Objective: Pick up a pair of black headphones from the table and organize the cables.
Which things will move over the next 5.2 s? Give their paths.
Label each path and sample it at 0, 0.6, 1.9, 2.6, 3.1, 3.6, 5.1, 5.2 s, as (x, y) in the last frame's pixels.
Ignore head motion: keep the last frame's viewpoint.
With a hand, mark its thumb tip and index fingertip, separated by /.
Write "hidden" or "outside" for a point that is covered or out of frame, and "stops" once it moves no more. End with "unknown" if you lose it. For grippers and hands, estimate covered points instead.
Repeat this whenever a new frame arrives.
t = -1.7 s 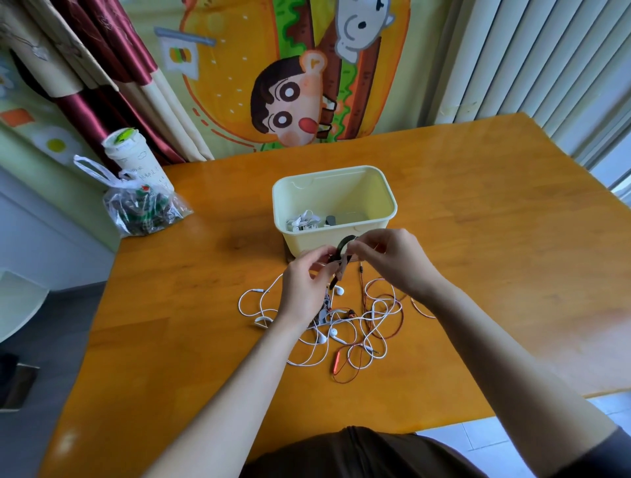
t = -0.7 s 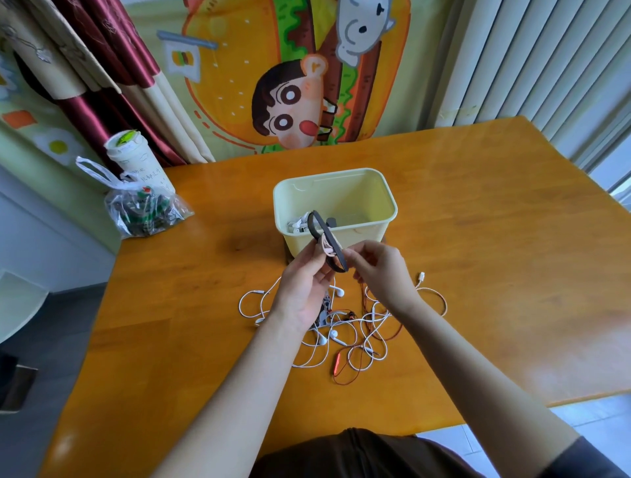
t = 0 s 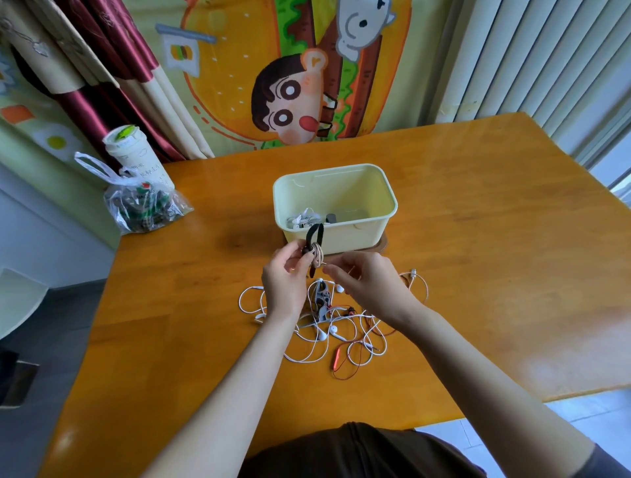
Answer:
black cable winder with pale earphones: (314, 250) (341, 263) (323, 246) (342, 266) (351, 261) (329, 253) (350, 257) (340, 250)
left hand: (310, 252)/(311, 239) (337, 267)/(344, 255) (320, 250)/(323, 239) (337, 268)/(343, 254) (348, 264)/(356, 249) (327, 260)/(334, 250) (348, 259)/(356, 245) (340, 252)/(349, 240)
right hand: (326, 265)/(324, 271) (360, 234)/(363, 245) (341, 274)/(332, 281) (360, 240)/(362, 246) (362, 246)/(363, 262) (347, 274)/(338, 289) (360, 245)/(363, 262) (357, 251)/(356, 269)

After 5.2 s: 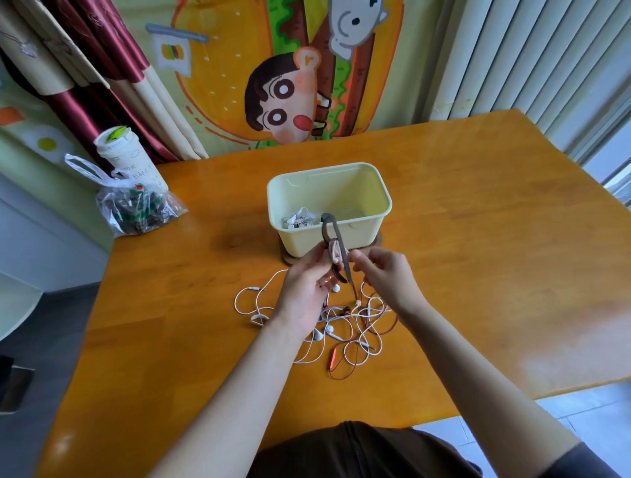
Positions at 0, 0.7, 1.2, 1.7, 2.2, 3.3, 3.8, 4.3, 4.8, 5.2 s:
black cable winder with pale earphones: (334, 249) (317, 253) (330, 263) (344, 257) (313, 240) (343, 276) (338, 256) (313, 250) (308, 250) (328, 257)
left hand: (334, 252)/(342, 240) (311, 255)/(312, 243) (323, 266)/(329, 252) (344, 260)/(349, 245) (312, 246)/(315, 231) (337, 273)/(346, 256) (336, 261)/(344, 246) (313, 255)/(318, 245) (305, 250)/(309, 243) (324, 257)/(320, 245)
right hand: (351, 251)/(350, 269) (325, 273)/(324, 279) (348, 238)/(347, 248) (351, 236)/(351, 247) (334, 264)/(325, 270) (351, 240)/(361, 243) (351, 246)/(353, 261) (338, 278)/(327, 274) (331, 273)/(324, 265) (337, 261)/(334, 259)

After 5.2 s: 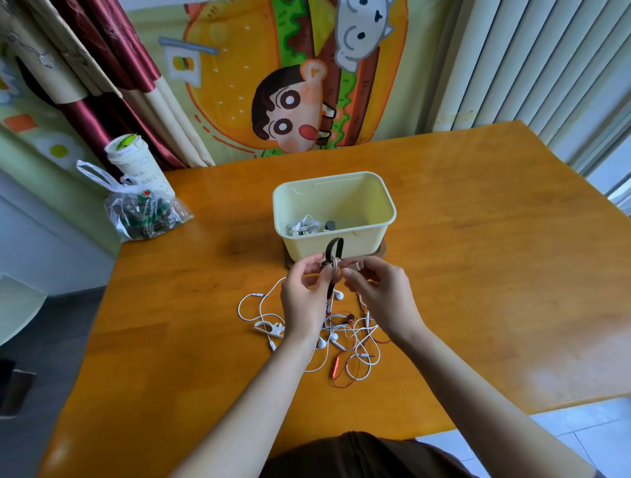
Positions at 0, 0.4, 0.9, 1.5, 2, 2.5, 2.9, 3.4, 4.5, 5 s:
black cable winder with pale earphones: (333, 264) (339, 262) (347, 269) (346, 274) (342, 263) (346, 281) (353, 275) (350, 256) (345, 267) (340, 268)
left hand: (329, 265)/(325, 253) (343, 272)/(325, 253) (356, 282)/(350, 263) (356, 286)/(353, 274) (342, 265)/(347, 261) (352, 276)/(357, 269) (353, 280)/(350, 262) (349, 262)/(352, 253) (342, 265)/(351, 254) (339, 266)/(350, 257)
right hand: (342, 268)/(339, 266) (357, 267)/(354, 254) (356, 266)/(350, 251) (355, 276)/(352, 267) (348, 265)/(348, 258) (344, 261)/(344, 261) (348, 259)/(348, 255) (356, 247)/(368, 247) (353, 260)/(359, 265) (346, 262)/(354, 265)

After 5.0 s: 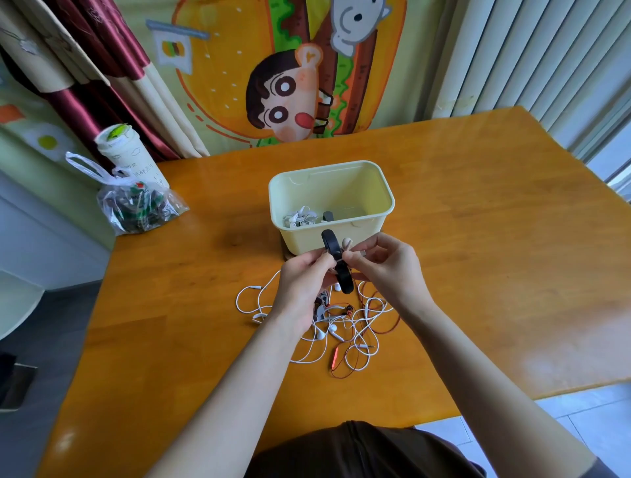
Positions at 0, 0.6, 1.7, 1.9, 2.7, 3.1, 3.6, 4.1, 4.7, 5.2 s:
black cable winder with pale earphones: (338, 260) (337, 262) (338, 258) (338, 262) (333, 271) (334, 271) (333, 273) (331, 267) (335, 267) (335, 272)
left hand: (337, 258)/(347, 249) (326, 262)/(344, 257) (336, 260)/(347, 248) (333, 263)/(345, 253) (327, 269)/(332, 260) (333, 268)/(336, 259) (335, 276)/(335, 261) (332, 263)/(333, 252) (335, 269)/(342, 254) (336, 269)/(336, 257)
right hand: (344, 254)/(352, 256) (349, 260)/(353, 262) (352, 261)/(352, 260) (351, 264)/(350, 263) (342, 271)/(347, 267) (346, 272)/(344, 270) (340, 269)/(345, 266) (339, 260)/(344, 252) (342, 260)/(350, 263) (342, 260)/(351, 269)

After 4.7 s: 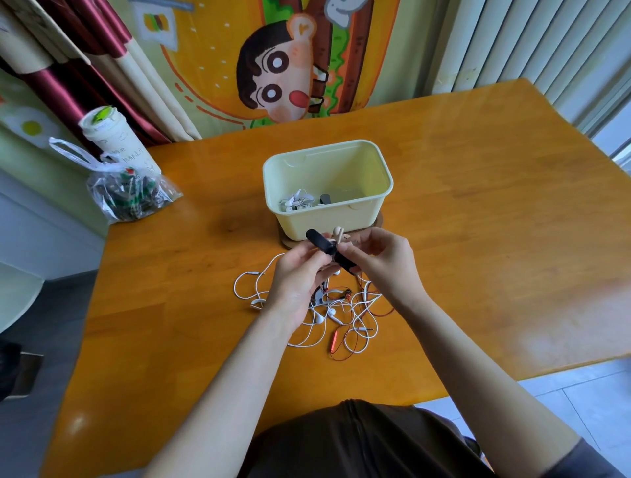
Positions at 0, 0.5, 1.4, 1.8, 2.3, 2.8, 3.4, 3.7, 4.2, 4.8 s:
black cable winder with pale earphones: (332, 251) (332, 256) (326, 247) (329, 248) (322, 262) (327, 258) (331, 255) (337, 256) (333, 249) (332, 245)
left hand: (332, 253)/(339, 237) (333, 253)/(333, 241) (327, 246)/(326, 241) (333, 241)/(333, 237) (314, 260)/(325, 249) (322, 259)/(329, 246) (328, 255)/(327, 252) (334, 254)/(342, 248) (331, 252)/(335, 246) (326, 242)/(330, 247)
right hand: (339, 243)/(347, 246) (339, 244)/(348, 253) (337, 244)/(339, 250) (341, 240)/(343, 249) (329, 256)/(336, 259) (333, 245)/(338, 251) (331, 242)/(330, 236) (337, 236)/(340, 238) (346, 238)/(347, 227) (336, 244)/(337, 232)

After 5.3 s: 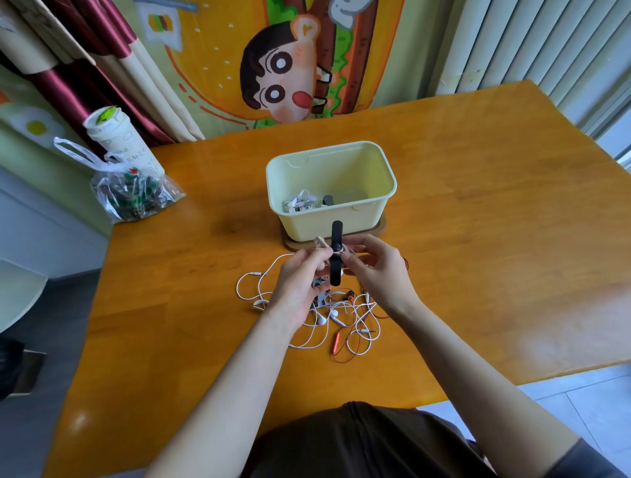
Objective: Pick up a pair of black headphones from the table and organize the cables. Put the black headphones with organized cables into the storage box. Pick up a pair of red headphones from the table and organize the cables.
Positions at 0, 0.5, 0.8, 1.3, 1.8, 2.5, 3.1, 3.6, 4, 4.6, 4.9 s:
black cable winder with pale earphones: (336, 252) (335, 247) (331, 231) (325, 204) (332, 187) (346, 208) (343, 203) stops
gray cable winder: (320, 294) (320, 294) (320, 294) (320, 294) (320, 294) (320, 294) (320, 294) (323, 287) (331, 275) (326, 267) (304, 273)
left hand: (331, 248)/(335, 251) (326, 247)/(334, 249) (328, 239)/(331, 229) (326, 211)/(308, 182) (315, 197)/(305, 183) (305, 206)/(307, 205) (298, 213)/(302, 209) (325, 292)/(314, 278) (318, 276)/(315, 274) (318, 257)/(322, 253) (303, 261)/(306, 259)
right hand: (343, 252)/(338, 242) (342, 244)/(334, 234) (336, 235)/(331, 219) (328, 205)/(329, 199) (333, 179)/(337, 178) (347, 203)/(352, 203) (330, 186)/(332, 179) (324, 282)/(330, 275) (335, 271)/(334, 264) (348, 258)/(339, 254) (383, 272)/(376, 275)

